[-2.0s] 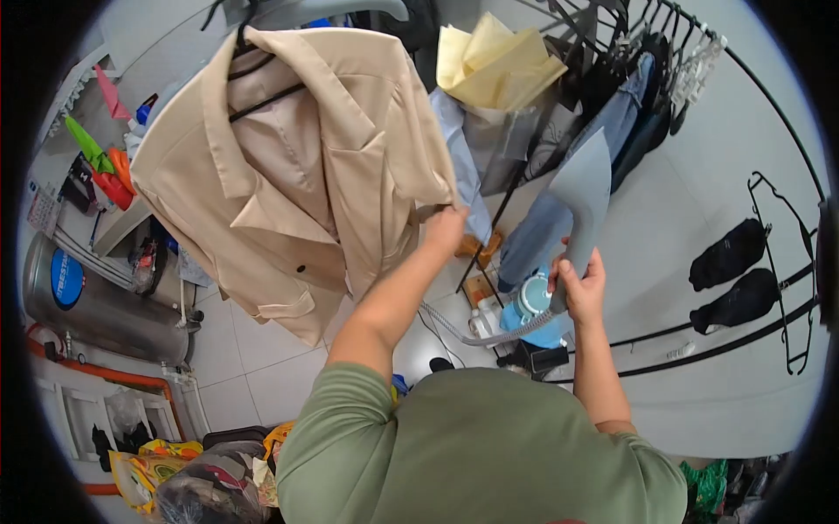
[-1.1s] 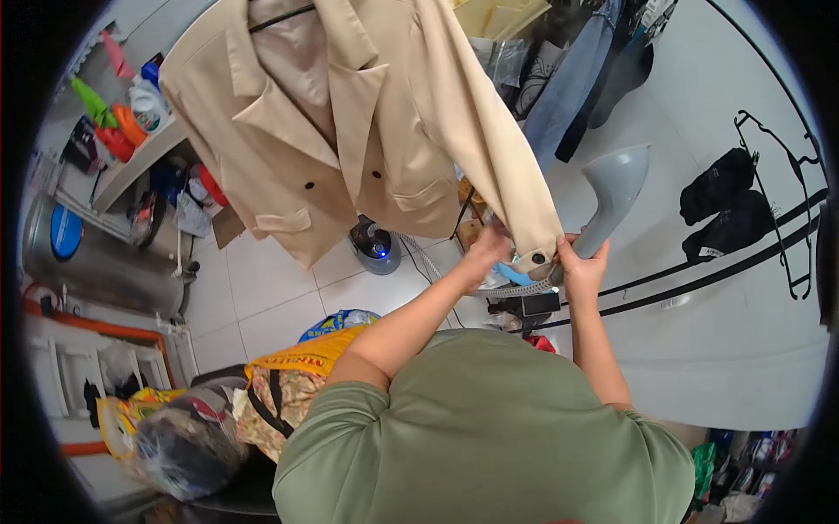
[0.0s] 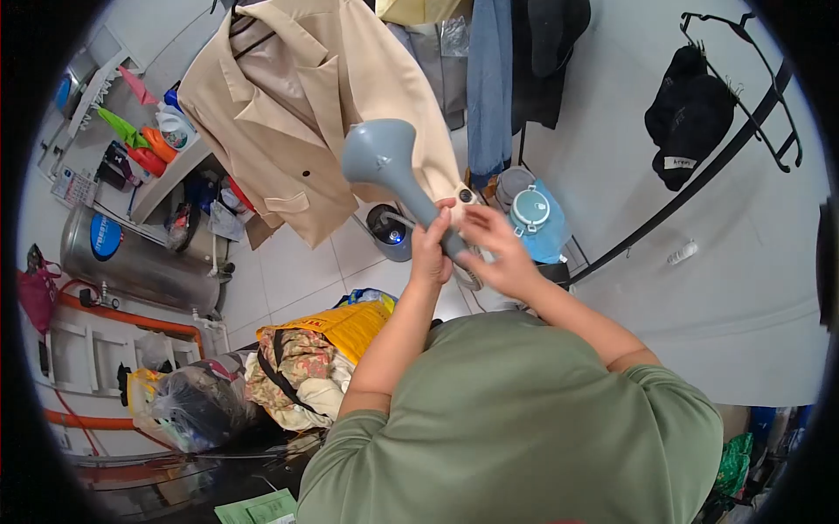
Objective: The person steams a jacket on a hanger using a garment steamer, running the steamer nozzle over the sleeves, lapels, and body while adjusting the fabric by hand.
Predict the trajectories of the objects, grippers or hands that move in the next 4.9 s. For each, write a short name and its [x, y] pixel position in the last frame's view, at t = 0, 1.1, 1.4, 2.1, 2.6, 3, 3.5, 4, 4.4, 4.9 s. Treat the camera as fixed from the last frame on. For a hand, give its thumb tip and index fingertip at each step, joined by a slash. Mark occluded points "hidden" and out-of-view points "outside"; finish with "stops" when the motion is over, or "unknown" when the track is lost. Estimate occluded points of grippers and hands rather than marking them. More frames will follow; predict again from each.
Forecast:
beige jacket: [321, 118] [331, 108] [337, 104] [338, 99] [341, 99] [339, 99] [333, 100] [342, 100] stops
gray steamer nozzle: [396, 174] [361, 155] [401, 119] [413, 64] [452, 70] [417, 45] [383, 30] [487, 85] [475, 83] [436, 86]
left hand: [446, 211]/[453, 203] [387, 206]/[377, 202] [400, 176]/[394, 166] [417, 107]/[408, 114] [447, 110]/[436, 115] [422, 84]/[414, 100] [392, 62]/[386, 81] [476, 128]/[466, 130] [461, 126]/[455, 133] [423, 132]/[424, 137]
right hand: [469, 248]/[475, 203] [651, 189]/[647, 178] [664, 195]/[658, 183] [659, 205]/[663, 199] [661, 203]/[662, 200] [663, 199]/[663, 195] [662, 203]/[663, 199] [664, 197]/[664, 192] [671, 201]/[671, 195] [695, 192]/[694, 188]

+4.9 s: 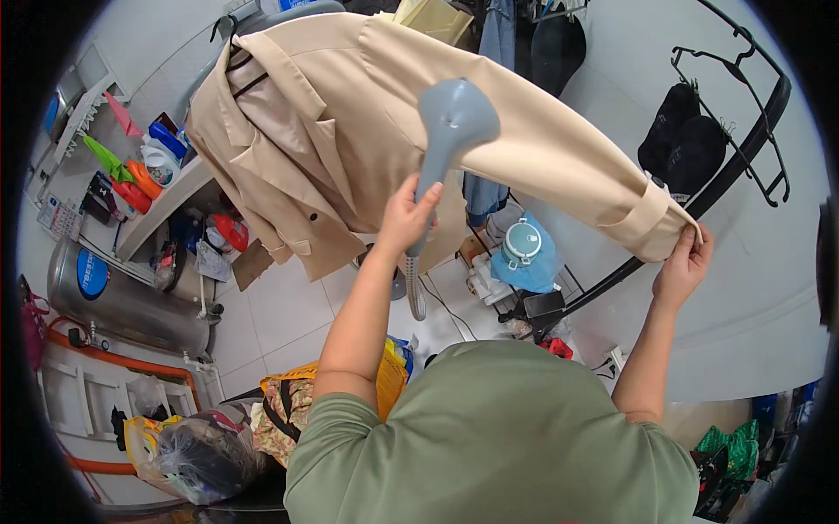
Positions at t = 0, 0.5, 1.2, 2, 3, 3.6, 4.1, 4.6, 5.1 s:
beige jacket: [350, 148] [348, 149] [340, 149] [353, 146] [368, 154] [359, 155] [355, 153] stops
gray steamer nozzle: [448, 135] [419, 133] [393, 102] [433, 86] [558, 194] [513, 188] [454, 171] [467, 175] [470, 172]
left hand: [438, 184]/[435, 187] [423, 181]/[421, 185] [403, 137]/[398, 156] [434, 122]/[421, 145] [536, 234]/[519, 240] [499, 235]/[478, 246] [456, 218]/[438, 234] [464, 226]/[450, 229] [465, 224]/[451, 219]
right hand: [691, 226]/[689, 222] [681, 223]/[680, 212] [653, 235]/[671, 210] [655, 245]/[671, 217] [638, 256]/[663, 222] [639, 252]/[663, 220] [646, 248]/[672, 215] [658, 244]/[684, 210] [664, 243]/[687, 210]

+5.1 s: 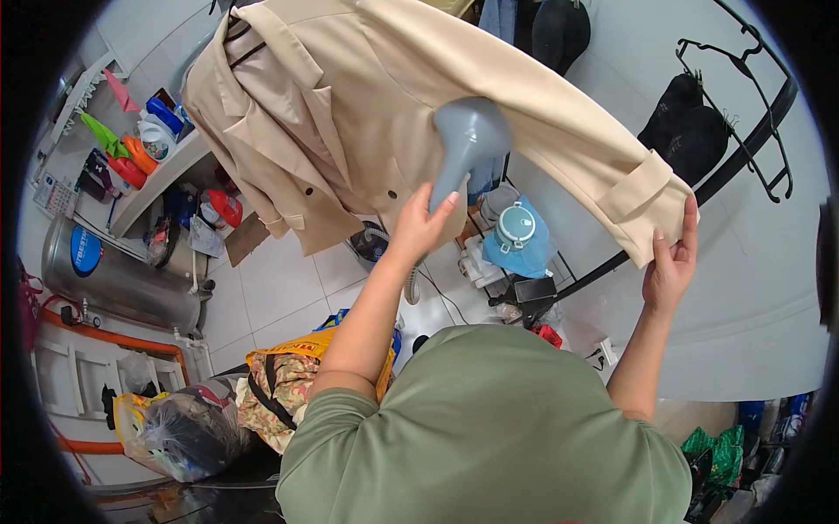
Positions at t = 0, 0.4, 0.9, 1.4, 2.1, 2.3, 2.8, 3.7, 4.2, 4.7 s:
gray steamer nozzle: [464, 147] [482, 155] [473, 149] [522, 182] [426, 95] [407, 81] [429, 63] [337, 27] [418, 50] [493, 95]
left hand: [456, 198]/[443, 193] [464, 202]/[452, 204] [459, 198]/[445, 199] [495, 234]/[479, 224] [424, 139]/[412, 157] [404, 117]/[394, 139] [421, 102]/[406, 123] [345, 53]/[342, 80] [413, 82]/[401, 107] [477, 132]/[460, 154]

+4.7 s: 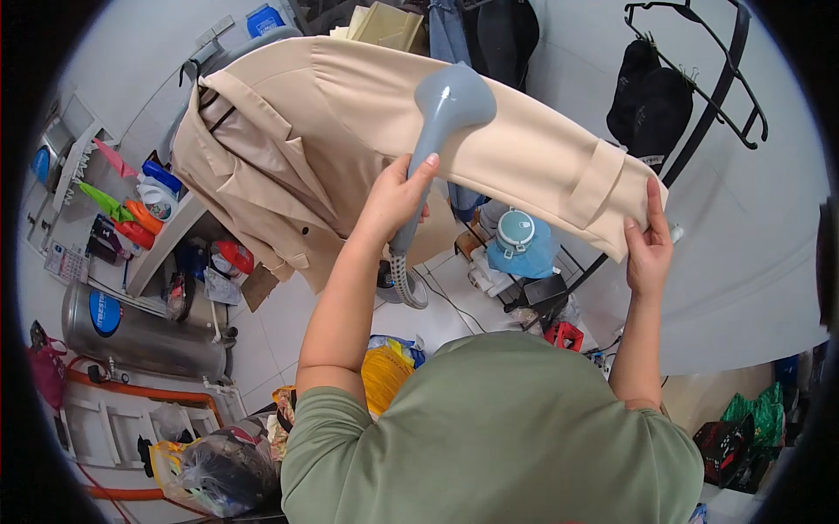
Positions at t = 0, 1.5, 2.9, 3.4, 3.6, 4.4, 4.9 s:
gray steamer nozzle: [446, 115] [470, 141] [461, 163] [435, 161] [491, 189] [542, 191] [536, 192]
left hand: [436, 155]/[428, 178] [459, 181]/[448, 195] [453, 205]/[439, 215] [429, 203]/[417, 217] [477, 232]/[461, 241] [520, 232]/[501, 232] [516, 231]/[497, 233]
right hand: [628, 220]/[649, 181] [618, 231]/[637, 189] [615, 216]/[634, 175] [618, 218]/[639, 176] [612, 219]/[632, 177] [612, 230]/[629, 189] [605, 228]/[623, 187]

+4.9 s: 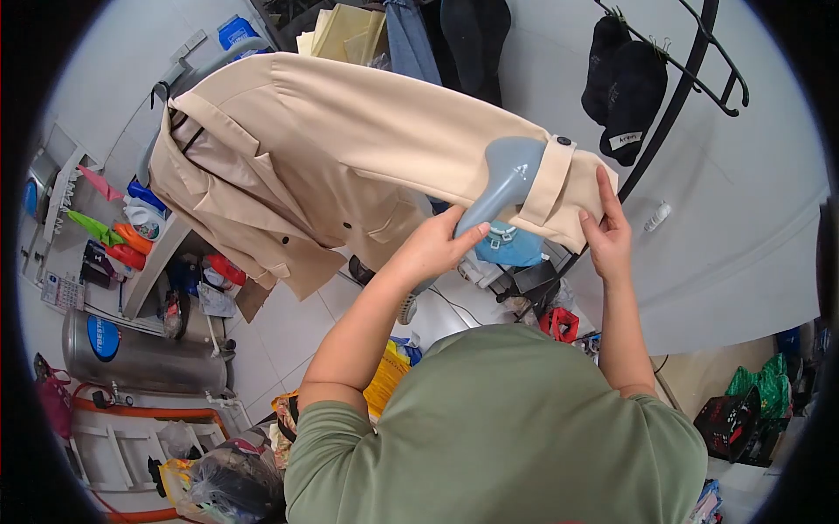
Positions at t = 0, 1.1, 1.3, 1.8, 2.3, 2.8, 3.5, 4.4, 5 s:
gray steamer nozzle: [506, 182] [515, 189] [516, 189] [515, 186] [528, 184] [529, 186] [479, 188] [404, 175] [359, 178]
left hand: [487, 225]/[470, 227] [494, 232]/[474, 236] [496, 232]/[474, 237] [497, 231]/[477, 235] [508, 228]/[487, 235] [510, 230]/[488, 236] [465, 239]/[443, 245] [404, 214]/[394, 229] [378, 218]/[369, 226]
right hand: [583, 213]/[598, 169] [576, 214]/[605, 177] [575, 219]/[594, 179] [571, 233]/[597, 177] [572, 239]/[596, 181] [576, 235]/[599, 179] [574, 230]/[599, 175] [574, 221]/[599, 166] [575, 207]/[600, 156]

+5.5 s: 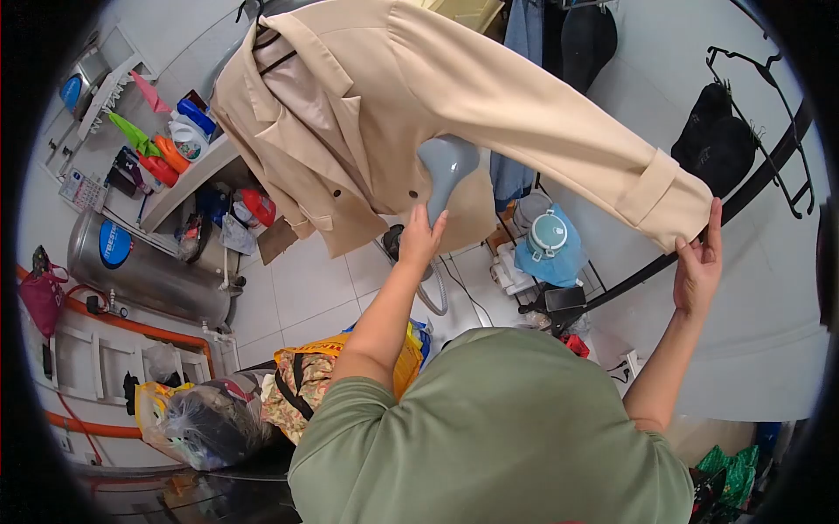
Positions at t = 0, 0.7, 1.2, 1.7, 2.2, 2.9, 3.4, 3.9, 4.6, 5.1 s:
beige jacket: [376, 128] [365, 131] [347, 137] [346, 121] [339, 119] [322, 118] [322, 118] [326, 113] [318, 120] [315, 123]
gray steamer nozzle: [446, 170] [427, 168] [385, 118] [380, 66] [355, 43] [342, 79] [360, 25] [342, 78] [260, 75] [252, 90]
left hand: [447, 216]/[428, 210] [430, 209]/[413, 208] [399, 160]/[390, 161] [390, 110]/[388, 117] [370, 78]/[367, 95] [360, 121]/[361, 112] [228, 110]/[227, 126] [250, 128]/[249, 131] [232, 134]/[235, 134] [231, 134]/[235, 134]
right hand: [680, 237]/[712, 201] [677, 240]/[707, 201] [661, 235]/[692, 196] [640, 237]/[673, 202] [624, 228]/[653, 197] [380, 173]/[384, 128] [387, 85]/[397, 62] [383, 119]/[386, 91] [302, 108]/[304, 76] [295, 115]/[297, 85]

